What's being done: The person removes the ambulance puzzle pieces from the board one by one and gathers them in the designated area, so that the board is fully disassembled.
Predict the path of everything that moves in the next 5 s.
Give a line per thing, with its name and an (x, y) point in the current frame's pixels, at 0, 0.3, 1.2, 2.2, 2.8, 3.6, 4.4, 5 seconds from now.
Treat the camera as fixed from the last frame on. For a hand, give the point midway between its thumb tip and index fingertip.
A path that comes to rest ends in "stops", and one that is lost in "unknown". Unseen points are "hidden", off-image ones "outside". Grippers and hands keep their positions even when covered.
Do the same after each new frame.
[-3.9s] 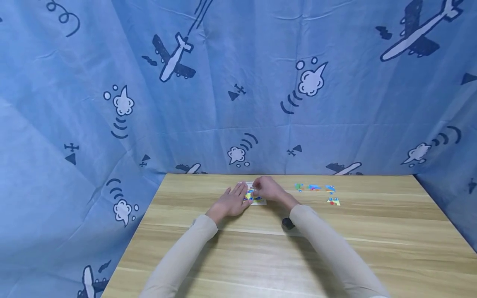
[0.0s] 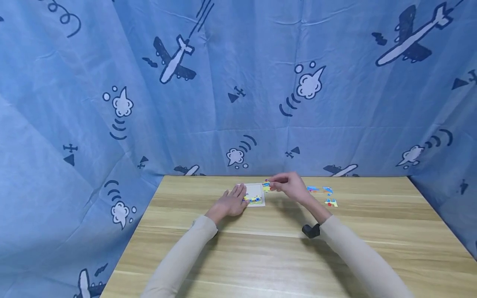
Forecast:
yellow puzzle piece with blue window and red tab: (267, 186) (282, 183) (317, 196) (314, 200) stops
right hand: (277, 183) (293, 180) (328, 191) (324, 198) (324, 200) (312, 190) (286, 186) (264, 188)

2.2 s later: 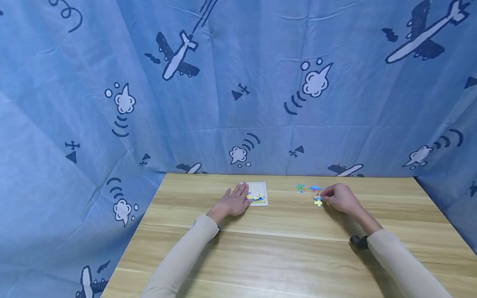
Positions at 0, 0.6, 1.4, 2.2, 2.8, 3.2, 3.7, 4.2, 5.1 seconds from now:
right hand: (329, 198) (328, 200) (316, 190) (290, 186) (267, 187) (258, 191) stops

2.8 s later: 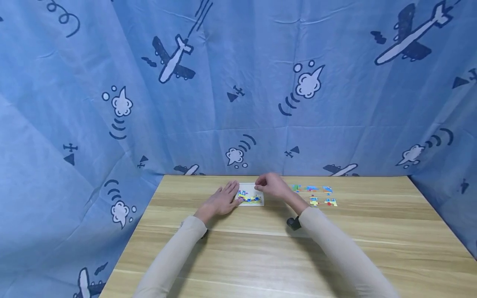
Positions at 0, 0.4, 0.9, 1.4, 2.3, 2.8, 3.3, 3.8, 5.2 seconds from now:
white and blue patterned puzzle piece: (242, 193) (242, 193) (242, 193) (242, 193) (241, 192) (242, 190) (250, 187) (268, 183) (301, 199)
right hand: (264, 187) (255, 191) (253, 194) (253, 193) (253, 191) (253, 190) (262, 186) (279, 183) (312, 197)

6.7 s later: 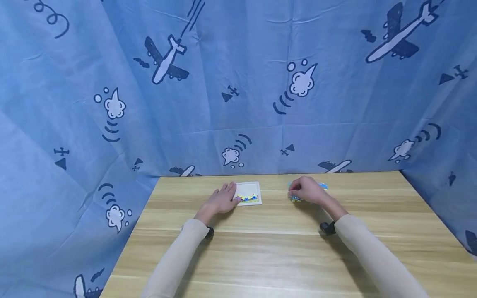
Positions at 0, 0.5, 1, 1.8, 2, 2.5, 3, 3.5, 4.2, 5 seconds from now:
yellow corner puzzle piece with blue wheel: (255, 197) (255, 197) (255, 197) (254, 197) (254, 196) (254, 196) (255, 194) (272, 186) (308, 187) (332, 204)
left hand: (246, 191) (255, 197) unknown
right hand: (297, 193) (278, 192) (265, 195) (262, 198) (262, 198) (264, 196) (265, 192) (283, 185) (318, 186) (343, 204)

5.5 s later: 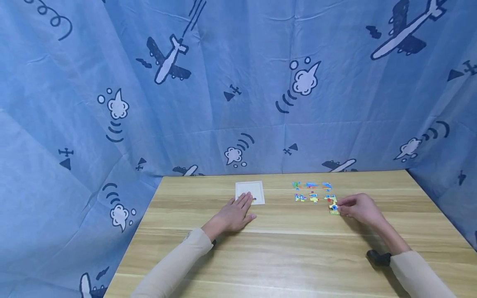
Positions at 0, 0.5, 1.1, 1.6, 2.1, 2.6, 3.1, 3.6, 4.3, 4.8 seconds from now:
yellow edge puzzle piece with dark blue tabs: hidden hidden hidden hidden (249, 199) (249, 199) (249, 199) (249, 199) (251, 196) (263, 189)
right hand: (346, 208) (346, 208) (346, 206) (317, 187) (279, 191) (261, 196) (259, 200) (260, 199) (263, 194) (275, 188)

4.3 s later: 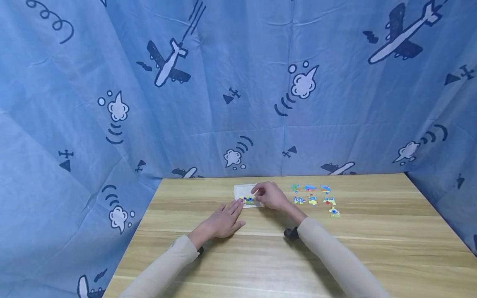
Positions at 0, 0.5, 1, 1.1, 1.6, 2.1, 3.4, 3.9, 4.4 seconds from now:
yellow edge puzzle piece with dark blue tabs: (250, 199) (262, 191) (275, 187) (279, 188) (301, 196) (317, 208) stops
right hand: (262, 197) (274, 190) (287, 186) (291, 187) (313, 195) (329, 206) (326, 211) (325, 208) (304, 196)

